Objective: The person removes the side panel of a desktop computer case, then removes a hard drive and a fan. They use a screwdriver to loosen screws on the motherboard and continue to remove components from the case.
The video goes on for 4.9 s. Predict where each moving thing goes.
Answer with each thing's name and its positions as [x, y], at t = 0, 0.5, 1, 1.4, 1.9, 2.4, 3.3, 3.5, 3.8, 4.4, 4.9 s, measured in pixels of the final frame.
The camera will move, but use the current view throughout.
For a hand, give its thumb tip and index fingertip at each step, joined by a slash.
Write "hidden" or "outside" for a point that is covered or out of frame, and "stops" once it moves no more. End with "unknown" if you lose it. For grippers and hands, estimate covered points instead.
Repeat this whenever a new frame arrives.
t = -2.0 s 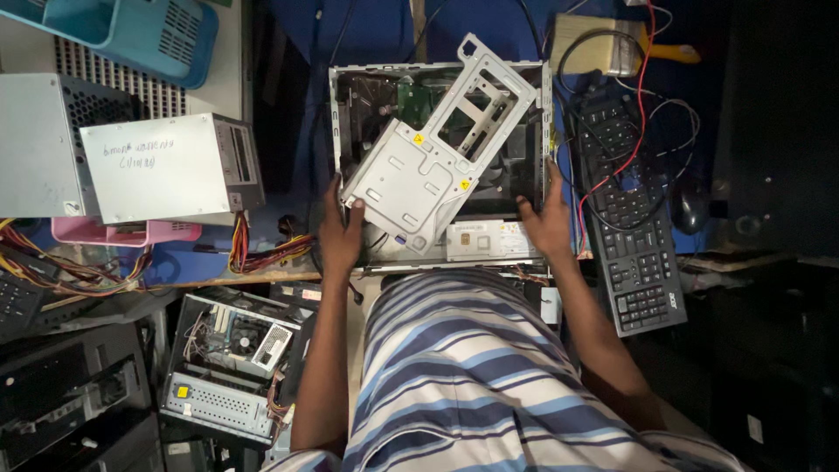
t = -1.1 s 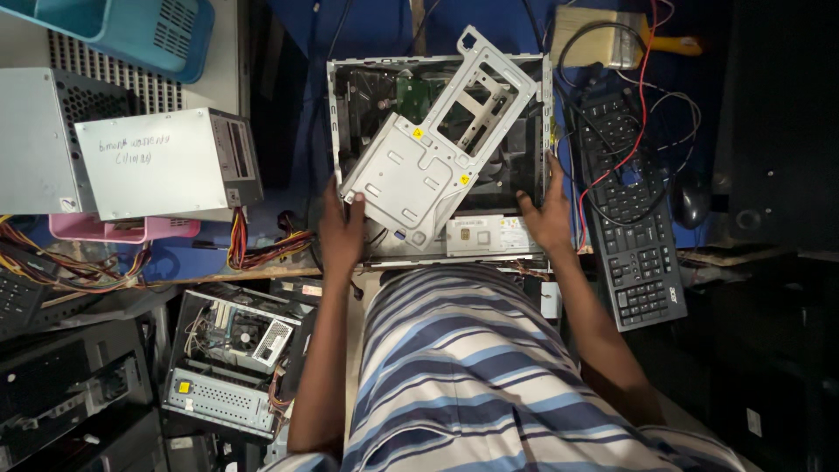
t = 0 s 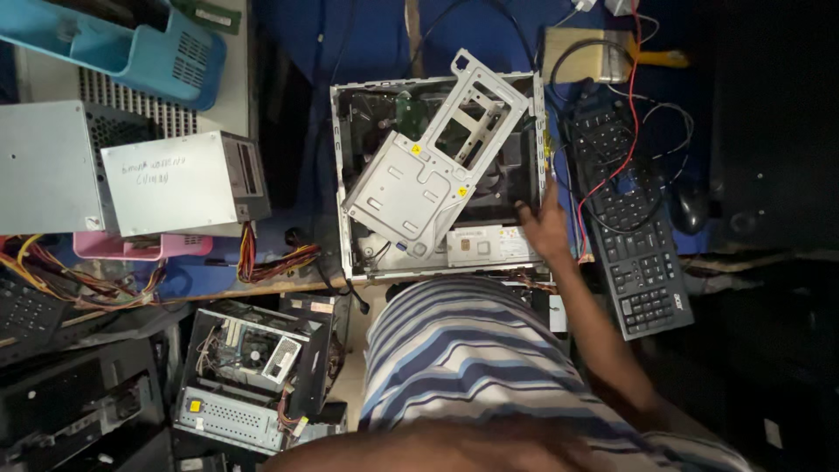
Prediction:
silver metal drive cage: [435, 160] [435, 160] [435, 160] [435, 160] [435, 160] [431, 175] [482, 121] [503, 85] [482, 62] [457, 66] [454, 64]
left hand: [501, 394]/[515, 390] [353, 236]/[335, 221] [348, 260]/[352, 246] [347, 258]/[349, 238] [347, 264]/[350, 240] [348, 261]/[349, 238] [347, 260]/[351, 242] [348, 262]/[351, 244] [349, 259]/[347, 237] stops
right hand: [520, 205]/[550, 170] [520, 208]/[544, 180] [519, 212]/[545, 182] [518, 215]/[542, 181] [482, 224]/[489, 211] [468, 194]/[467, 190] [496, 155]/[512, 135] [513, 100]/[523, 95] [487, 80]/[503, 73] [455, 68]/[468, 74] [455, 66]/[460, 85]

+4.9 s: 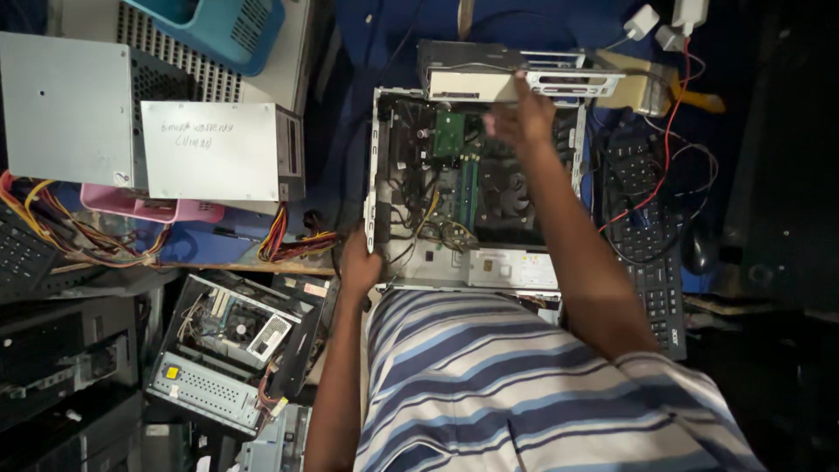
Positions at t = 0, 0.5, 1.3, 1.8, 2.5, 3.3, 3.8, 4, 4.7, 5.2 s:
hard drive with green circuit board: [437, 134] [437, 134] [418, 116] [461, 122] [542, 190] [515, 216] [464, 231] [452, 225] [392, 229] [390, 232]
left hand: [373, 250]/[371, 222] [374, 249]/[375, 226] [373, 248]/[373, 227] [372, 245]/[375, 222] [373, 245]/[375, 226] [461, 195]/[461, 192] [437, 214]/[422, 194] [420, 234]/[408, 212] [365, 238]/[350, 221] [347, 257]/[333, 242]
right hand: [521, 77]/[516, 96] [430, 169]/[441, 128] [417, 168]/[409, 130] [486, 149]/[467, 87] [584, 196]/[576, 184] [547, 231]/[550, 212] [490, 249]/[501, 233] [466, 242]/[482, 221] [440, 185]/[448, 156] [490, 101]/[484, 58]

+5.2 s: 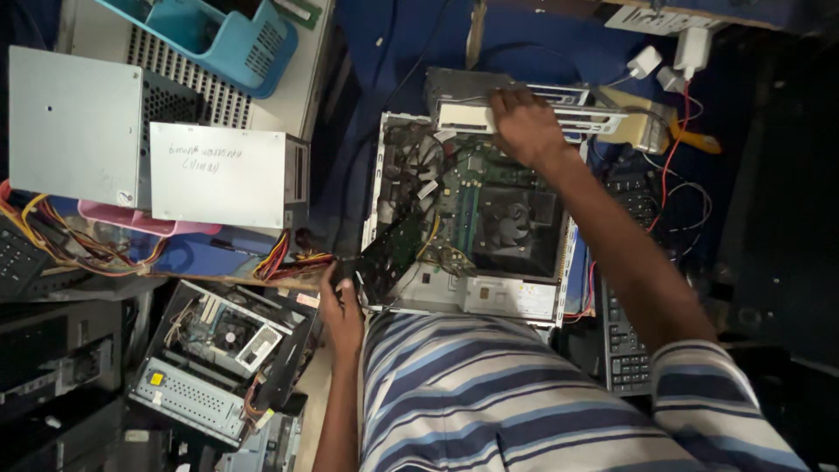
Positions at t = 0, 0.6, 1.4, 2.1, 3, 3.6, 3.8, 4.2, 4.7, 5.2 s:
silver metal drive cage: [523, 105] [537, 58] [515, 52] [514, 54] [493, 67] [505, 81] [497, 83] [485, 84] [491, 83] [498, 56]
left hand: [345, 279]/[333, 262] [340, 296]/[325, 283] [332, 345]/[319, 335] [334, 351]/[326, 340] [327, 382]/[316, 370] [338, 375]/[325, 361] [335, 374]/[324, 362] [339, 366]/[328, 354] stops
right hand: [497, 134]/[495, 93] [513, 90]/[512, 55] [483, 82]/[484, 58] [477, 104]/[469, 67] [507, 103]/[521, 76] [533, 78]/[543, 44] [530, 71]/[538, 50] [512, 72]/[514, 45] [477, 88]/[485, 75] [499, 66]/[494, 45]

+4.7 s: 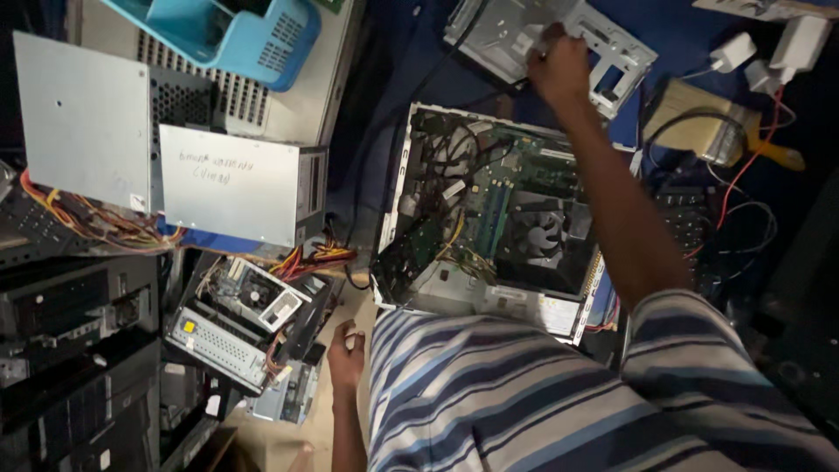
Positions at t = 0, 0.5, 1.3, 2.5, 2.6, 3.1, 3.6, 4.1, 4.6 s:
silver metal drive cage: [551, 46] [564, 12] outside stops
hard drive with green circuit board: [409, 258] [409, 258] [420, 249] [418, 240] [418, 239] [418, 240] [417, 241] [429, 250] [395, 260]
left hand: [359, 333]/[352, 321] [357, 337]/[349, 324] [385, 247]/[361, 222] [406, 242]/[399, 232] [405, 241]/[397, 231] [405, 241]/[398, 232] [406, 242]/[397, 231] [423, 261]/[408, 254] [355, 250]/[356, 241]
right hand: [532, 50]/[544, 33] [564, 23]/outside [596, 263]/[629, 239] [574, 255]/[591, 238] stops

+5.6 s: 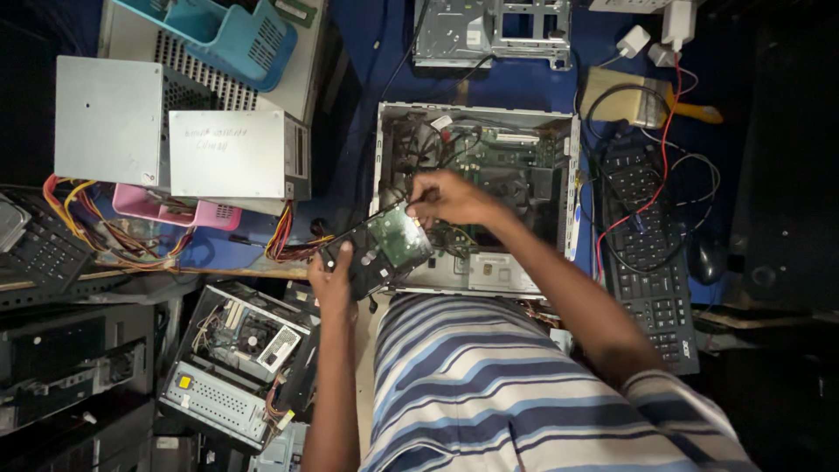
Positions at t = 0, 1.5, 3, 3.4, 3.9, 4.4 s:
hard drive with green circuit board: [378, 250] [444, 273] [460, 30] [463, 16] [461, 34] [461, 34]
left hand: [347, 246]/[343, 242] [421, 259]/[420, 252] [389, 248]/[377, 245] [388, 251]/[379, 244] [391, 250]/[380, 251] [393, 250]/[377, 243]
right hand: [410, 211]/[416, 208] [476, 266]/[475, 252] [478, 46]/[473, 50] [478, 26]/[474, 29] [476, 49]/[469, 43] [532, 193]/[531, 180]

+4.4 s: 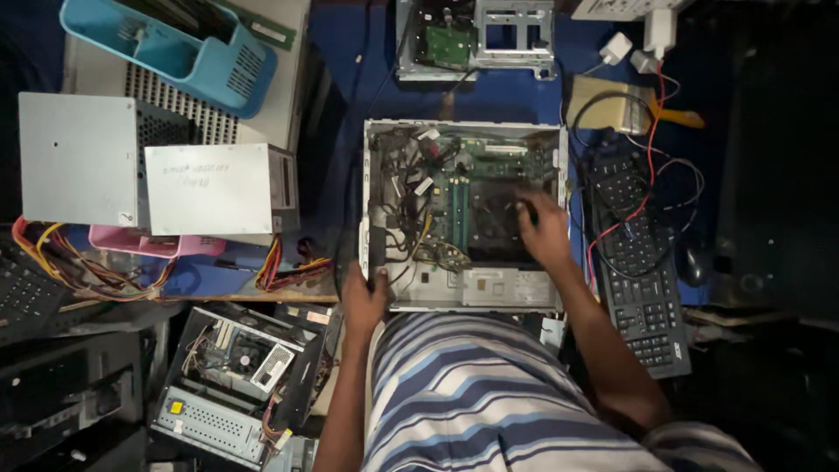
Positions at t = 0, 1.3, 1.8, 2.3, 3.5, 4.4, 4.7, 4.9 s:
left hand: [384, 270]/[368, 263] [450, 287]/[450, 259] [452, 286]/[450, 270] [449, 286]/[448, 269] [445, 287]/[450, 268] stops
right hand: [521, 206]/[520, 193] [525, 230]/[532, 215] [523, 231]/[530, 215] [498, 219]/[501, 205] [455, 176]/[465, 167] [453, 176]/[465, 159] [442, 179]/[464, 170] [440, 185]/[458, 176]

